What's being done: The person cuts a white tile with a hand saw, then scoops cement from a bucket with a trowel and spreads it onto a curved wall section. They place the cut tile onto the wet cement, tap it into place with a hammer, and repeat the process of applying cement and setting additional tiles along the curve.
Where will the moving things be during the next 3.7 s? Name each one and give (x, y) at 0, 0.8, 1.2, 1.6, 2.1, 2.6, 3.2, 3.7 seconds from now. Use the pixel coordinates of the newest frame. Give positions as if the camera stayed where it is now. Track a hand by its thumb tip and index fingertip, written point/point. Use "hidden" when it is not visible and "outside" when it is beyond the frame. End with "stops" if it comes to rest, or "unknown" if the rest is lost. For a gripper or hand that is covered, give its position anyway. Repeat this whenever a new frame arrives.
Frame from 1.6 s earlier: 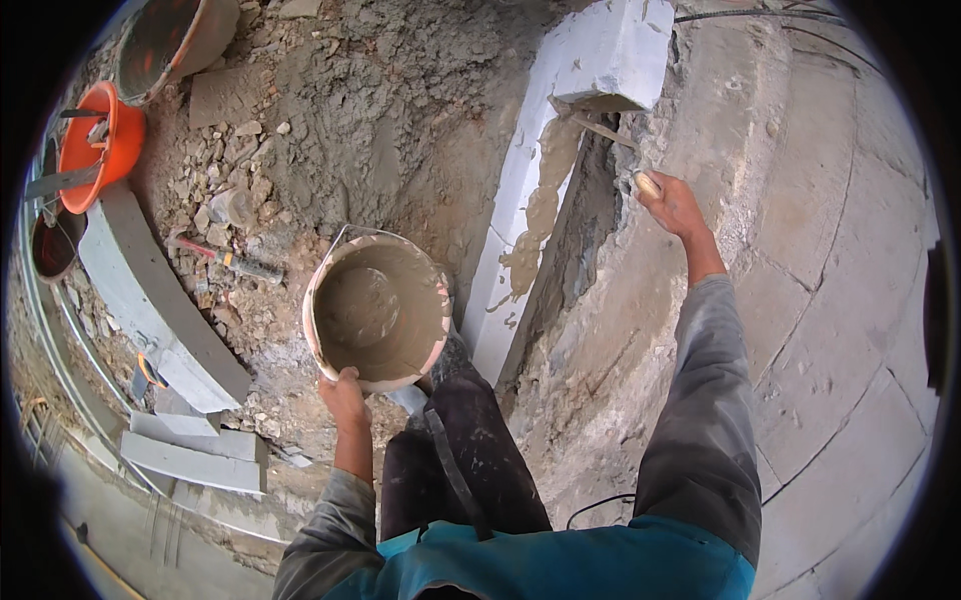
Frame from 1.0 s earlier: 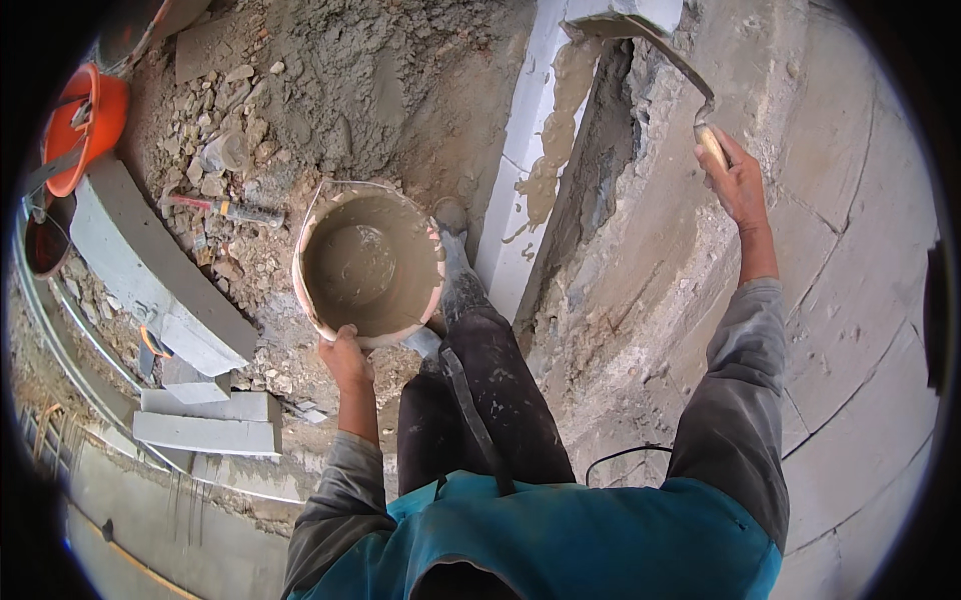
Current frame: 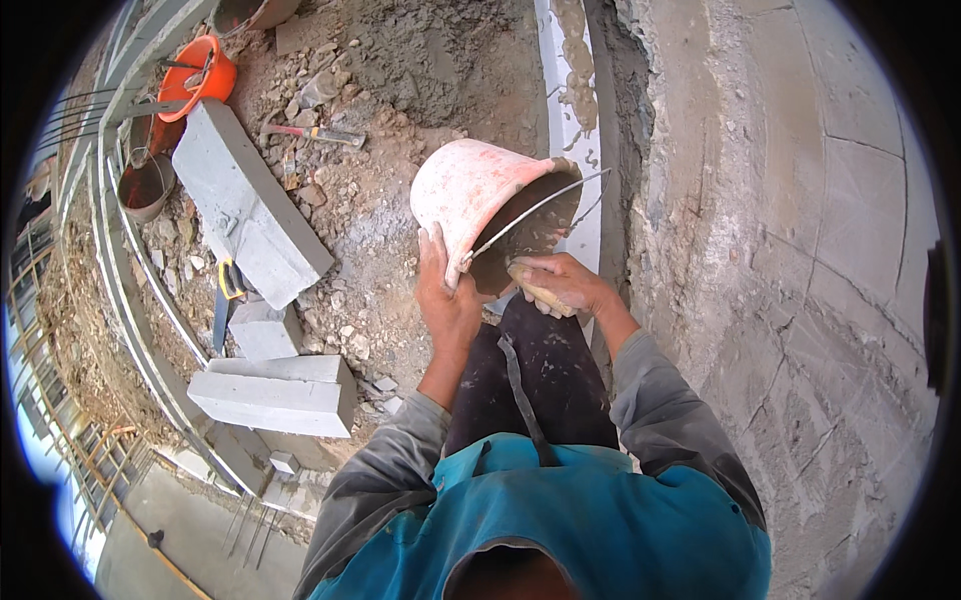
pale pink mortar bucket: (493, 213) (439, 215) (431, 241) (377, 308) (296, 369) (192, 301) (192, 230) (192, 230)
wooden-handled trowel: (518, 273) (585, 143) (488, 183) (345, 338) (177, 316) stops
left hand: (456, 272)/(433, 223) (417, 268)/(411, 262) (428, 297)/(423, 290) (406, 350)/(401, 345) (342, 391)/(344, 386) (223, 314)/(231, 310) (240, 311)/(243, 306) (341, 422)/(363, 421)
right hand: (527, 271)/(514, 264) (581, 185)/(591, 172) (559, 237)/(561, 219) (468, 298)/(456, 269) (554, 242)/(543, 216) (576, 209)/(577, 196) (392, 293)/(399, 264) (300, 406)/(296, 360)

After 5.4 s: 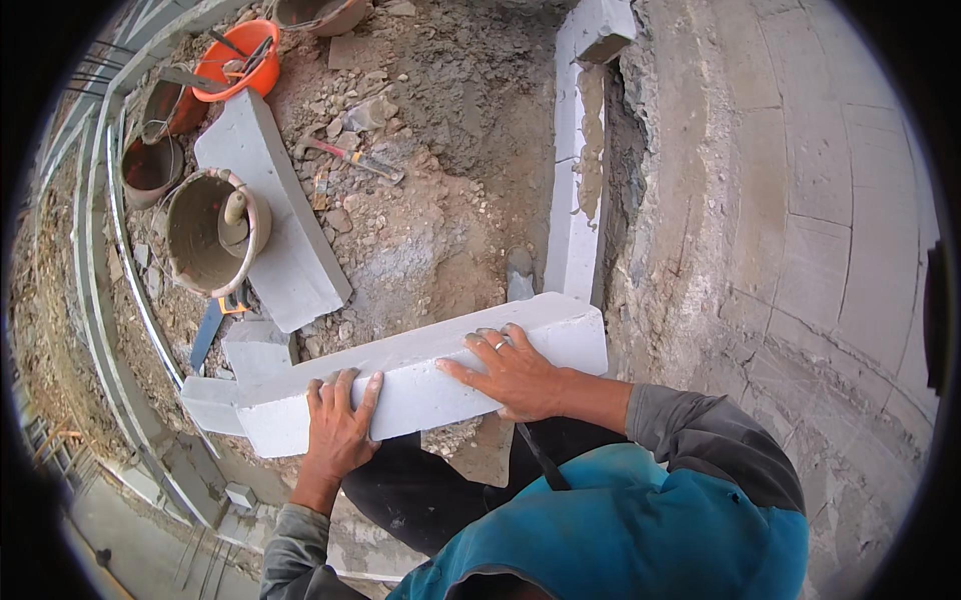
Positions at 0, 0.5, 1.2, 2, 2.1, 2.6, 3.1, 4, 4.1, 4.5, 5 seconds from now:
long white concrete block: (425, 375) (648, 246) (628, 158) (607, 134) (608, 135) (606, 135) (561, 142) (551, 146) (554, 146) (583, 136) (601, 128)
left hand: (372, 438)/(376, 377) (576, 239)/(651, 249) (614, 135)/(642, 164) (602, 116)/(626, 142) (603, 116)/(626, 142) (599, 116)/(624, 141) (594, 37)/(551, 11) (593, 32)/(568, 24) (596, 34)/(571, 24) (605, 42)/(568, 18) (604, 43)/(567, 20)
right hand: (500, 403)/(445, 364) (633, 353)/(670, 298) (594, 235)/(637, 209) (579, 203)/(621, 180) (579, 202)/(621, 180) (578, 200)/(620, 178) (579, 193)/(616, 173) (595, 189)/(621, 170) (586, 190)/(618, 171) (575, 197)/(616, 179) (591, 207)/(625, 208)

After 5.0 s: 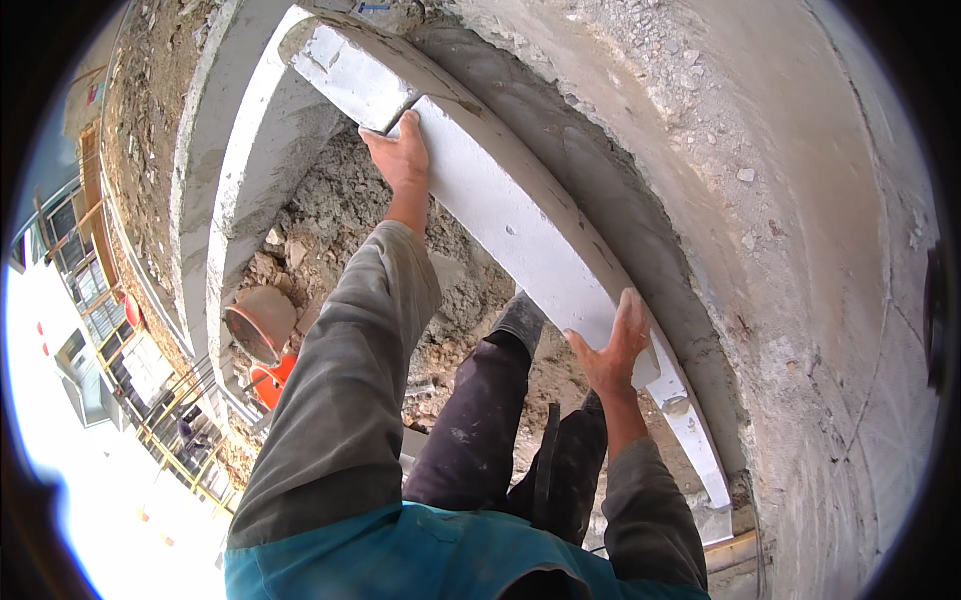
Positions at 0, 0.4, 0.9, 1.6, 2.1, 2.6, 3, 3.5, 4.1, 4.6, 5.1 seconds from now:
red claw hammer: (381, 403) (381, 403) (381, 403) (381, 403) (381, 403) (381, 403) (381, 403) (384, 404) (356, 536) (426, 193) (414, 159)
left hand: (413, 113)/(364, 126) (413, 111)/(366, 122) (424, 133)/(396, 133) (442, 212)/(398, 215) (500, 454)/(483, 455) (463, 466)/(461, 461) (408, 380)/(408, 387) (399, 377)/(405, 382) (416, 483)/(412, 463) (370, 298)/(353, 273) (377, 85)/(364, 97)
right hand: (585, 338)/(629, 303) (648, 344)/(653, 338) (649, 348)/(658, 340) (659, 332)/(660, 328) (667, 364)/(694, 328) (691, 366)/(698, 336) (659, 402)/(666, 377) (563, 421)/(571, 394) (436, 491)/(431, 461) (463, 187)/(486, 156) (452, 156)/(471, 115)

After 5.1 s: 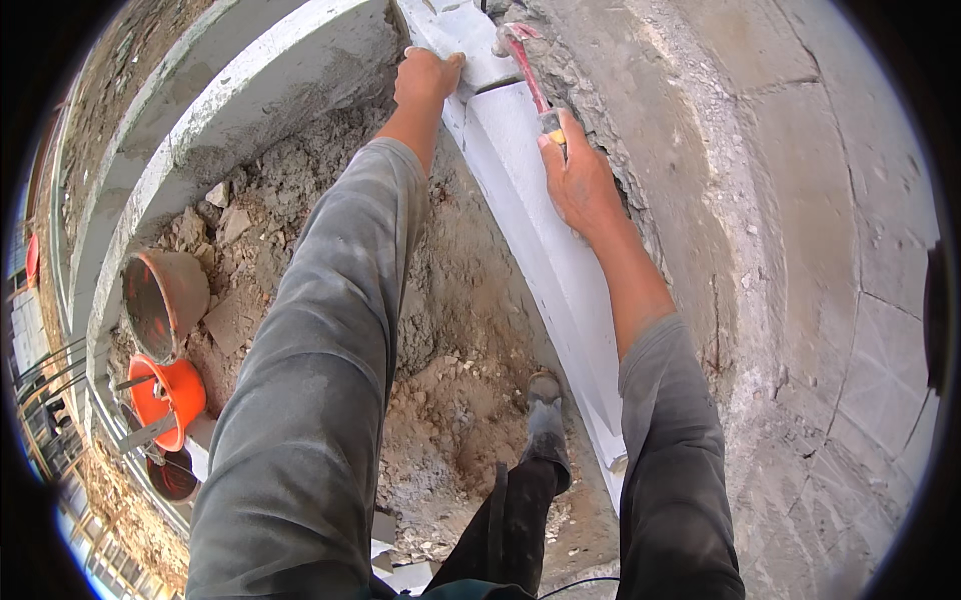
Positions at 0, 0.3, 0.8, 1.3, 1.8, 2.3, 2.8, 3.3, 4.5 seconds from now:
red claw hammer: (545, 114) (548, 114) (549, 90) (533, 98) (525, 98) (526, 97) (533, 130) (558, 389) (425, 417)
left hand: (459, 58)/(427, 66) (465, 64)/(443, 75) (465, 68)/(441, 72) (463, 70)/(436, 71) (462, 72)/(434, 71) (462, 72)/(433, 70) (461, 64)/(432, 62) (348, 309)/(352, 272) (200, 359)/(198, 359)
right hand: (545, 140)/(564, 117) (556, 151)/(573, 120) (549, 136)/(563, 103) (542, 137)/(558, 107) (539, 135)/(552, 105) (542, 139)/(551, 102) (542, 178)/(558, 140) (559, 409)/(569, 401) (440, 447)/(454, 442)

